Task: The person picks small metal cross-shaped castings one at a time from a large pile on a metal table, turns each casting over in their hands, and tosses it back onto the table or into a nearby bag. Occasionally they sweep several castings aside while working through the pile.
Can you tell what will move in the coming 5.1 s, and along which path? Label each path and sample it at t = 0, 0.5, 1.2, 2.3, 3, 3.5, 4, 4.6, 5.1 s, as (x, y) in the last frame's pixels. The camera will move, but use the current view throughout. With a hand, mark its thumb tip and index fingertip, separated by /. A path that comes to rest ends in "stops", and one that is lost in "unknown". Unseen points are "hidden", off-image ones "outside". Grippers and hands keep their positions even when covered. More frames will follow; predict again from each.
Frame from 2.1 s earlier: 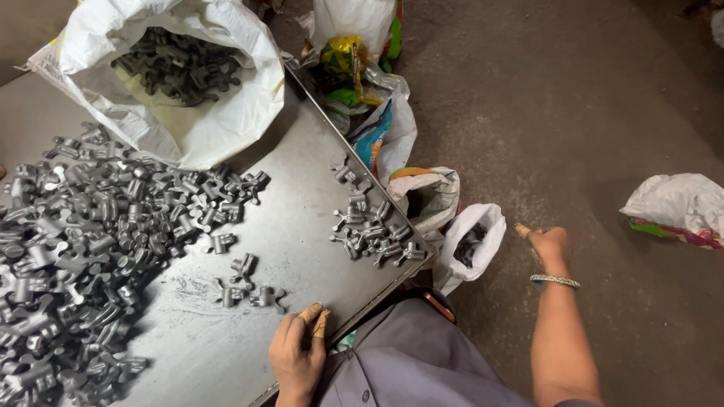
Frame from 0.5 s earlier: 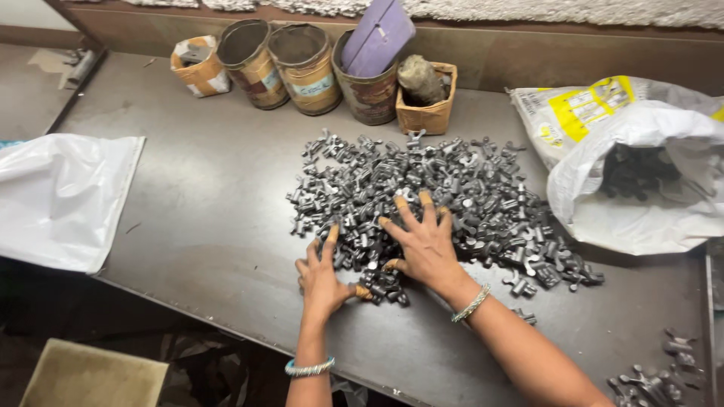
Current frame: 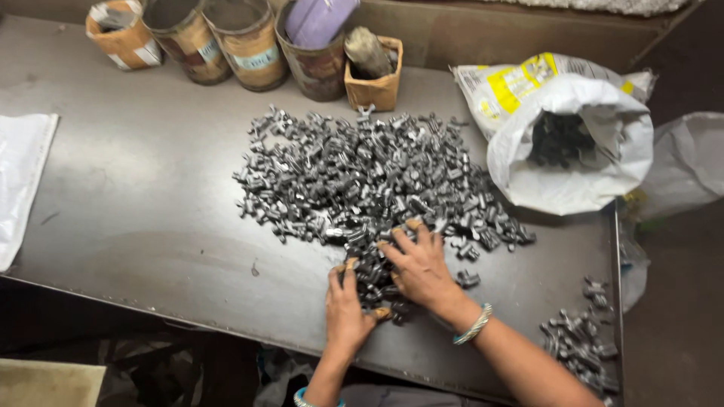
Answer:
grey metal cross-shaped casting: hidden (501, 313) (504, 348) (511, 343) hidden hidden hidden hidden hidden
grey metal cross-shaped casting: hidden hidden (504, 313) (504, 313) (513, 313) (519, 339) (507, 339) (522, 345) (505, 343)
left hand: (386, 311)/(351, 260) (432, 311)/(430, 261) (443, 326)/(438, 298) (483, 345)/(492, 333) (465, 346)/(461, 325) (489, 348)/(486, 323) (490, 343)/(495, 326) (516, 357)/(513, 329) (496, 354)/(499, 328)
right hand: (396, 274)/(382, 243) (514, 322)/(495, 302) (499, 362)/(505, 336) (530, 342)/(505, 333) (515, 326)/(525, 296) (534, 352)/(534, 333) (528, 349)/(519, 332) (539, 346)/(531, 329) (529, 337)/(509, 332)

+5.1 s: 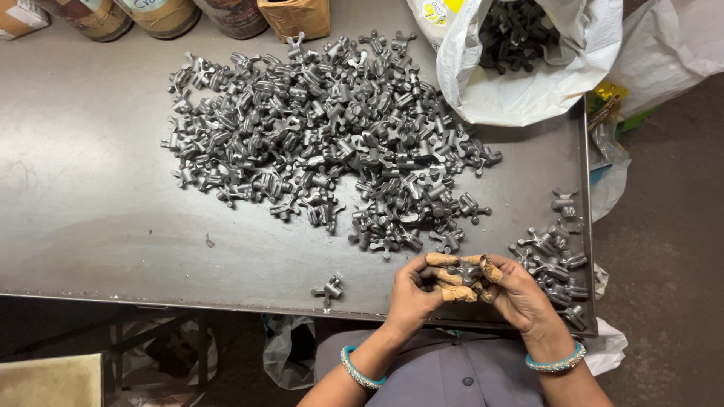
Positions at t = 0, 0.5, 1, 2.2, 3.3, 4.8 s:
grey metal cross-shaped casting: (466, 272) (464, 290) hidden hidden hidden hidden
grey metal cross-shaped casting: hidden (445, 258) (443, 265) (464, 272) hidden hidden
grey metal cross-shaped casting: hidden hidden hidden hidden (444, 277) (462, 264)
left hand: (451, 287)/(453, 261) (448, 311)/(446, 275) (432, 290)/(426, 260) (442, 280)/(447, 266) (414, 272)/(413, 251) (444, 288)/(431, 263)
right hand: (487, 264)/(469, 261) (475, 284)/(477, 275) (461, 261)/(453, 241) (487, 264)/(467, 260) (456, 286)/(441, 265) (462, 262)/(457, 244)

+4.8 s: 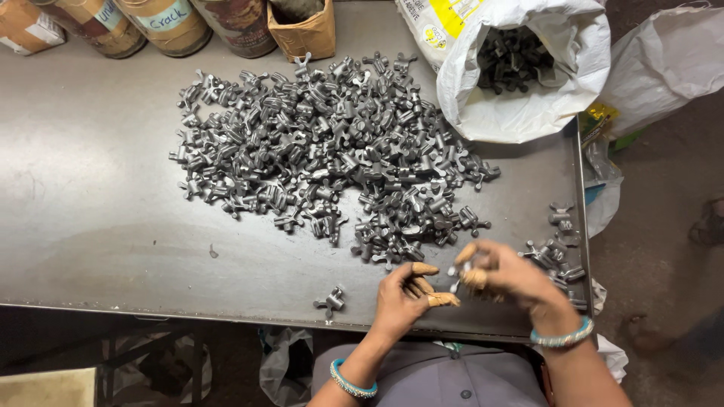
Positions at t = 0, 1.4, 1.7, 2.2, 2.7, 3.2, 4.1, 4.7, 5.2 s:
grey metal cross-shaped casting: hidden (448, 270) (448, 281) (483, 250) hidden hidden hidden hidden hidden
grey metal cross-shaped casting: hidden hidden hidden (465, 218) (474, 255) (465, 273) (469, 288) (473, 288) (460, 284)
left hand: (447, 298)/(434, 273) (434, 286)/(429, 258) (442, 292)/(440, 264) (432, 300)/(416, 259) (419, 283)/(411, 254) (431, 287)/(428, 261) (451, 296)/(450, 276) (453, 299)/(460, 280) (433, 293)/(436, 275)
right hand: (465, 272)/(459, 255) (463, 279)/(464, 259) (463, 278)/(444, 268) (475, 249)/(471, 231) (464, 266)/(476, 242) (466, 285)/(470, 256) (469, 288)/(464, 270) (473, 293)/(463, 272) (476, 289)/(476, 271)

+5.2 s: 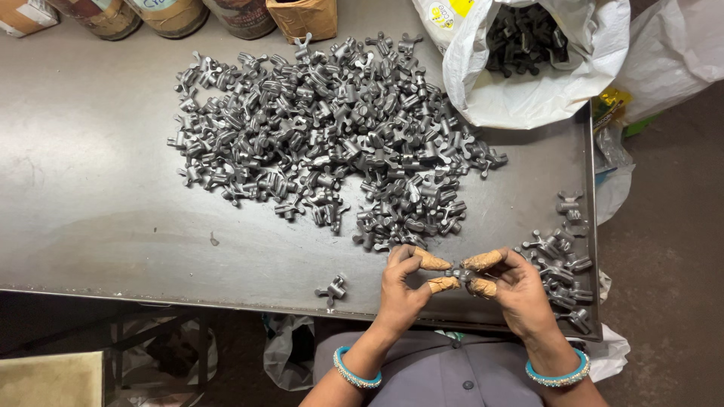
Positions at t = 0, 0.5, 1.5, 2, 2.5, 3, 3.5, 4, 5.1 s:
grey metal cross-shaped casting: (463, 275) (507, 160) hidden hidden hidden hidden hidden hidden hidden
grey metal cross-shaped casting: hidden hidden (463, 258) (463, 271) (465, 274) (455, 276) (273, 233) outside hidden
left hand: (436, 284)/(438, 265) (423, 279)/(421, 263) (447, 279)/(441, 243) (443, 278)/(436, 247) (439, 275)/(441, 253) (440, 277)/(440, 265) (274, 225)/(266, 221) outside (407, 248)/(400, 229)
right hand: (479, 280)/(480, 262) (504, 212)/(510, 184) (486, 266)/(491, 245) (469, 281)/(490, 276) (463, 292)/(486, 278) (451, 294)/(471, 279) (422, 254)/(437, 225) (423, 231)/(436, 214) (472, 285)/(477, 262)

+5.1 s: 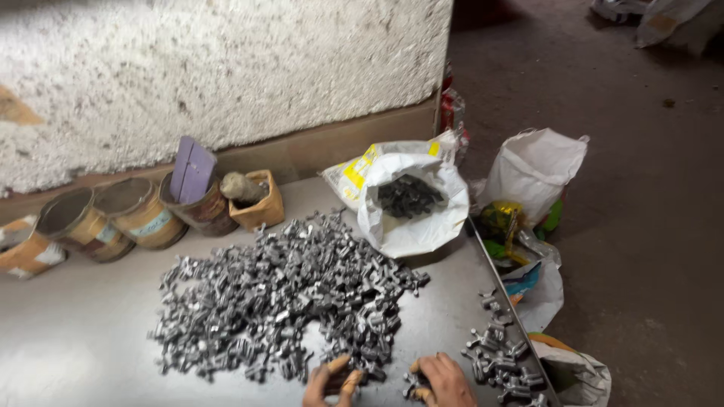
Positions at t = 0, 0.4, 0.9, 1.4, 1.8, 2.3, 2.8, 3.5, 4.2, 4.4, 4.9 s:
grey metal cross-shaped casting: (415, 386) (403, 367) (387, 375) (394, 379) (407, 383) (388, 383) hidden hidden hidden hidden hidden
left hand: (355, 371)/(346, 355) (372, 375)/(365, 351) (372, 379)/(360, 345) (377, 381)/(364, 347) (386, 387)/(375, 355) (360, 389)/(350, 361) outside (102, 321)/(73, 310) (188, 345)/(180, 345) (207, 357)/(199, 356) (344, 355)/(342, 344)
right hand: (420, 392)/(417, 367) (407, 374)/(408, 348) (403, 380)/(402, 356) (409, 382)/(408, 368) (411, 381)/(403, 367) (393, 380)/(392, 376) (339, 310)/(336, 288) (238, 385)/(211, 344) (261, 401)/(241, 370) (296, 392)/(281, 373) outside

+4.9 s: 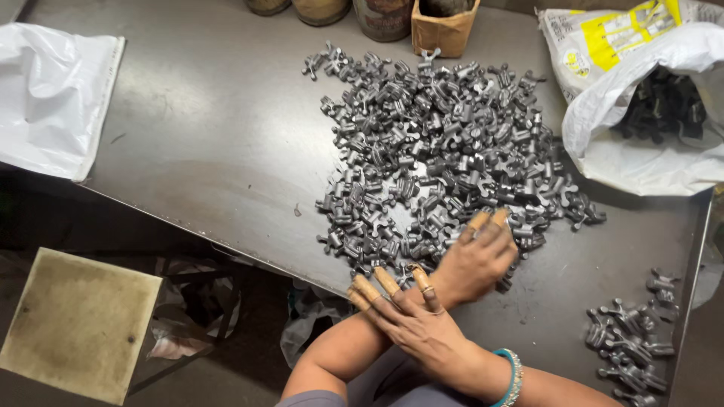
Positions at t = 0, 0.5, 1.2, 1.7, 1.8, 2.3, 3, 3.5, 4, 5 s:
grey metal cross-shaped casting: hidden hidden hidden (513, 296) (513, 296) (495, 283) (485, 318) (497, 310) (510, 301) (520, 307)
left hand: (499, 255)/(503, 244) (402, 164)/(403, 154) (347, 54)/(344, 44) (374, 170)/(357, 150) (402, 209)/(384, 186) (431, 302)/(431, 259) (435, 257)/(431, 233) (458, 278)/(457, 265) (491, 295)/(500, 277) (500, 300)/(502, 285)
right hand: (398, 325)/(362, 297) (464, 290)/(472, 244) (473, 289)/(472, 258) (528, 313)/(540, 286) (513, 307)/(527, 280) (494, 290)/(501, 269) (498, 333)/(480, 306) (516, 321)/(521, 302) (525, 319)/(535, 303) (517, 325)/(538, 298)

